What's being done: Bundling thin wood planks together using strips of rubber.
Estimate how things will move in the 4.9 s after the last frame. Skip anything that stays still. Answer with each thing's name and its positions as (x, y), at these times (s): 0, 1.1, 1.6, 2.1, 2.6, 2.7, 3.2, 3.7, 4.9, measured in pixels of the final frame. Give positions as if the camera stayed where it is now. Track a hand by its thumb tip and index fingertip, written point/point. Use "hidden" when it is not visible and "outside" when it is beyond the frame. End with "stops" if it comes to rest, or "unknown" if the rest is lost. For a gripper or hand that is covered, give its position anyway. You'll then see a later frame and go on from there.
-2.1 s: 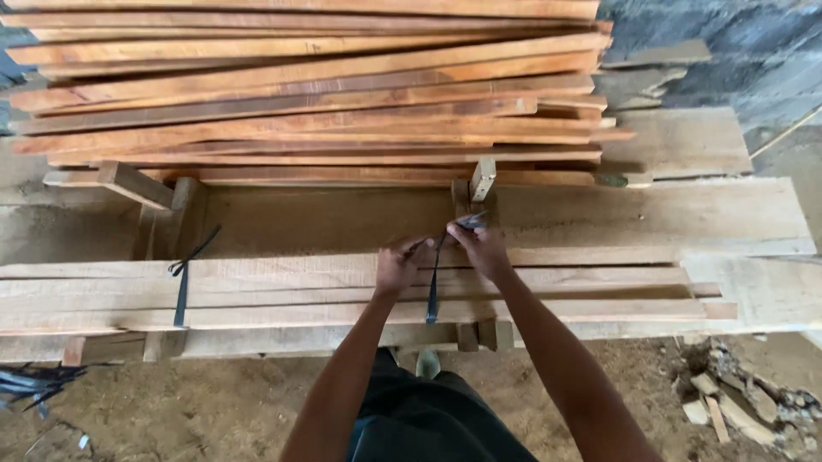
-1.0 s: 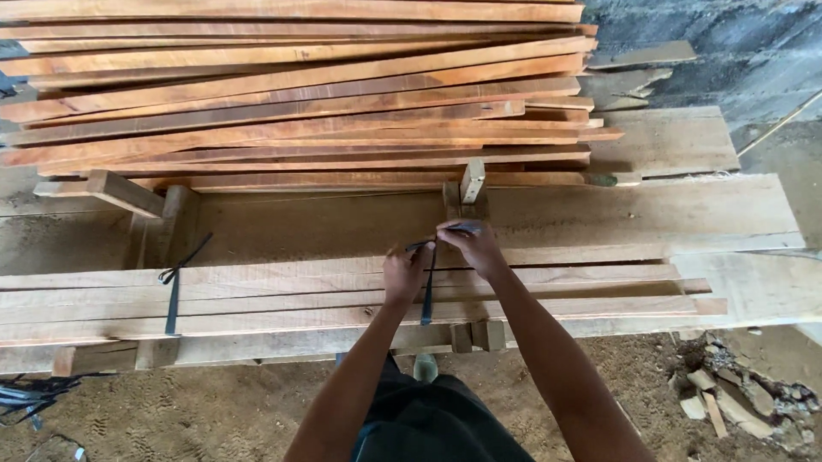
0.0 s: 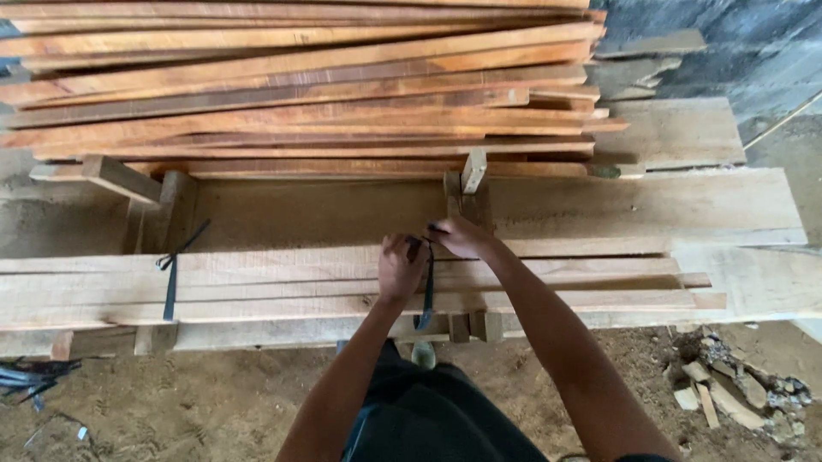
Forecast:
left hand: (426, 244)/(419, 251) (431, 269)/(426, 267) (415, 231)/(430, 249) (419, 245)/(423, 271) (426, 244)/(430, 273) (428, 243)/(431, 271) (417, 254)/(423, 280) (426, 244)/(443, 256) (430, 257)/(443, 262)
right hand: (432, 240)/(432, 245) (439, 215)/(448, 216) (442, 207)/(440, 218) (443, 190)/(439, 199) (409, 208)/(414, 220) (411, 208)/(416, 220) (422, 198)/(422, 213) (403, 208)/(410, 222) (401, 219)/(412, 230)

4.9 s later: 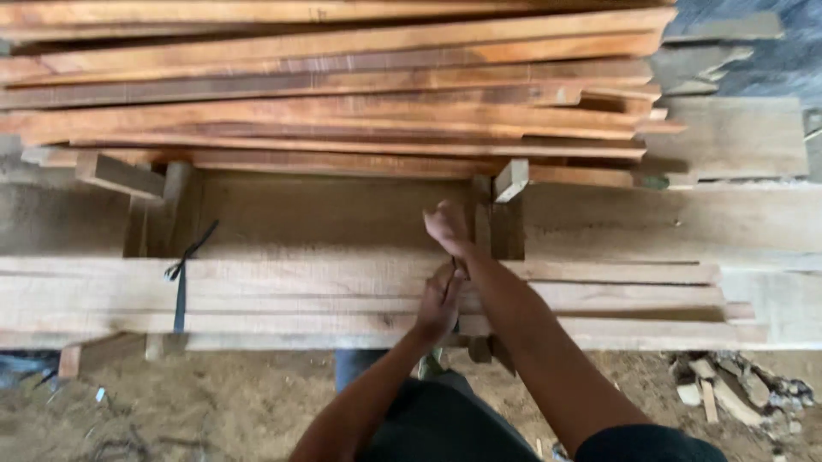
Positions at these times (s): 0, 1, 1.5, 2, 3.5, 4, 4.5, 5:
left hand: (459, 267)/(472, 270) (445, 262)/(456, 279) (440, 238)/(451, 260) (436, 261)/(445, 284) (429, 217)/(431, 226) (425, 215)/(433, 228) (429, 221)/(435, 226) (444, 238)/(440, 252)
right hand: (422, 208)/(434, 219) (428, 198)/(435, 216) (434, 186)/(437, 203) (432, 190)/(435, 211) (462, 272)/(457, 276) (459, 276)/(444, 259) (458, 279)/(442, 261) (453, 277)/(443, 269)

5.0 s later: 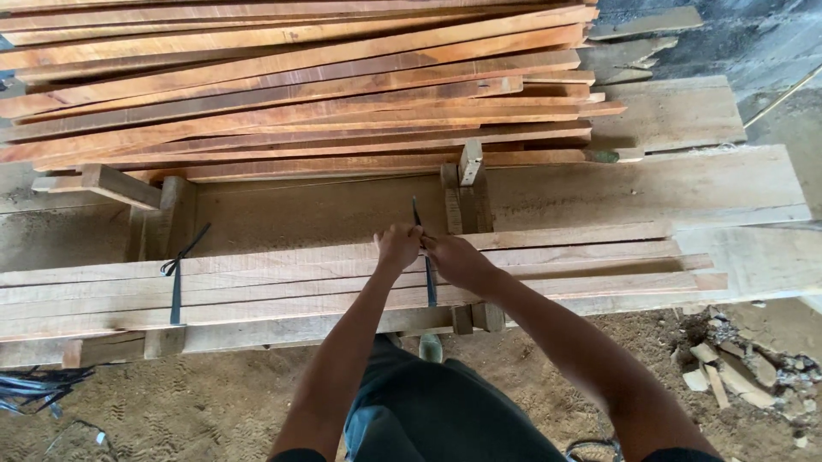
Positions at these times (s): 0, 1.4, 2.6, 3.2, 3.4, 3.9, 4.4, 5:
left hand: (421, 227)/(420, 242) (428, 237)/(422, 226) (424, 235)/(403, 230) (423, 240)/(404, 241) (424, 240)/(402, 241) (425, 238)/(411, 236) stops
right hand: (427, 253)/(419, 249) (397, 198)/(398, 214) (427, 238)/(427, 227) (428, 243)/(426, 231) (429, 238)/(427, 231) (421, 227)/(438, 238) (424, 227)/(433, 241) (431, 229)/(421, 210)

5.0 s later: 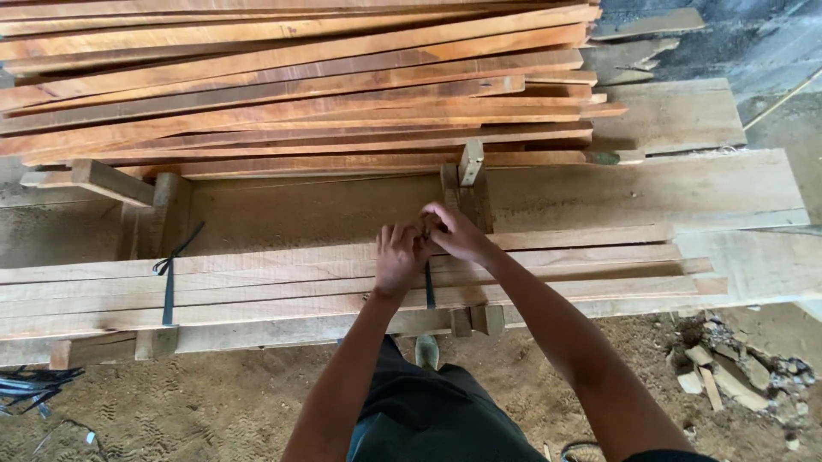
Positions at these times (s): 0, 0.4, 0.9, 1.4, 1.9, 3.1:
black rubber strip: (428, 269) (423, 276) (428, 264) (426, 267) (426, 271) (438, 299)
left hand: (426, 244)/(417, 239) (420, 260)/(414, 249) (428, 254)/(419, 250) (427, 243)/(422, 247) (427, 247)/(423, 252) (379, 256)/(369, 237)
right hand: (431, 231)/(421, 212) (426, 227)/(424, 218) (430, 222)/(431, 214) (425, 196)/(423, 208) (404, 207)/(411, 215) (402, 222)/(413, 205)

